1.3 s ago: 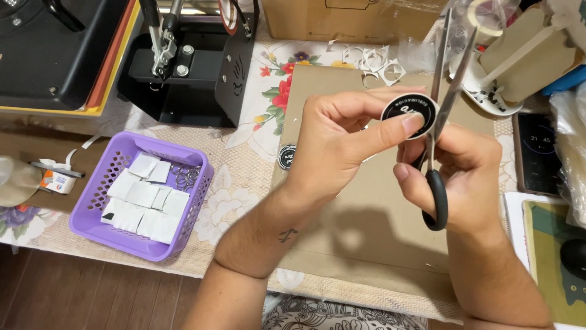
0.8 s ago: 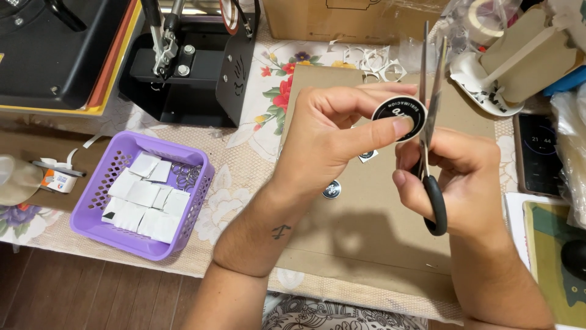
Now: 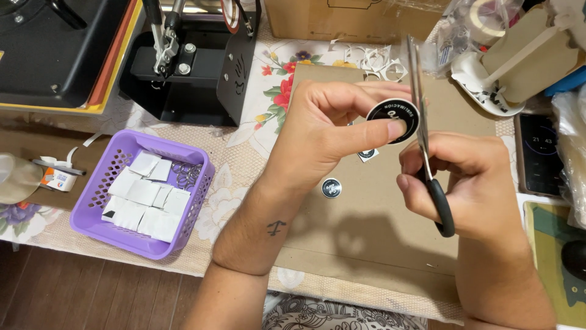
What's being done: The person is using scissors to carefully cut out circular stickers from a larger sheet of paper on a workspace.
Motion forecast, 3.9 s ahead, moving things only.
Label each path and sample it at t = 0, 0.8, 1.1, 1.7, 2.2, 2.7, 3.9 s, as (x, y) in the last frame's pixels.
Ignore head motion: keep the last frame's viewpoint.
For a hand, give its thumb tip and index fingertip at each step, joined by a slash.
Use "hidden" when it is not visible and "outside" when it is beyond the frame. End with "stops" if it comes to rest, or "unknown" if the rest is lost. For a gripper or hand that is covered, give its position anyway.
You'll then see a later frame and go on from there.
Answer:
black-handled scissors: (425, 147) (496, 130) (539, 119) (536, 120) (517, 122) (502, 124) (528, 109)
round black sticker: (393, 121) (400, 97) (421, 34) (369, 159) (339, 188) (347, 188) hidden
black sticker on square white paper: hidden (370, 141) (370, 141) (370, 141) (370, 141) (369, 140) (443, 117)
left hand: (401, 130)/(393, 128) (397, 104)/(393, 104) (410, 45)/(395, 52) (338, 165)/(333, 158) (328, 185)/(321, 166) (354, 148)/(363, 128) (438, 134)/(436, 121)
right hand: (402, 177)/(412, 180) (445, 151)/(460, 150) (479, 139)/(498, 140) (480, 138)/(501, 136) (462, 143)/(483, 142) (456, 138)/(474, 138) (456, 122)/(486, 131)

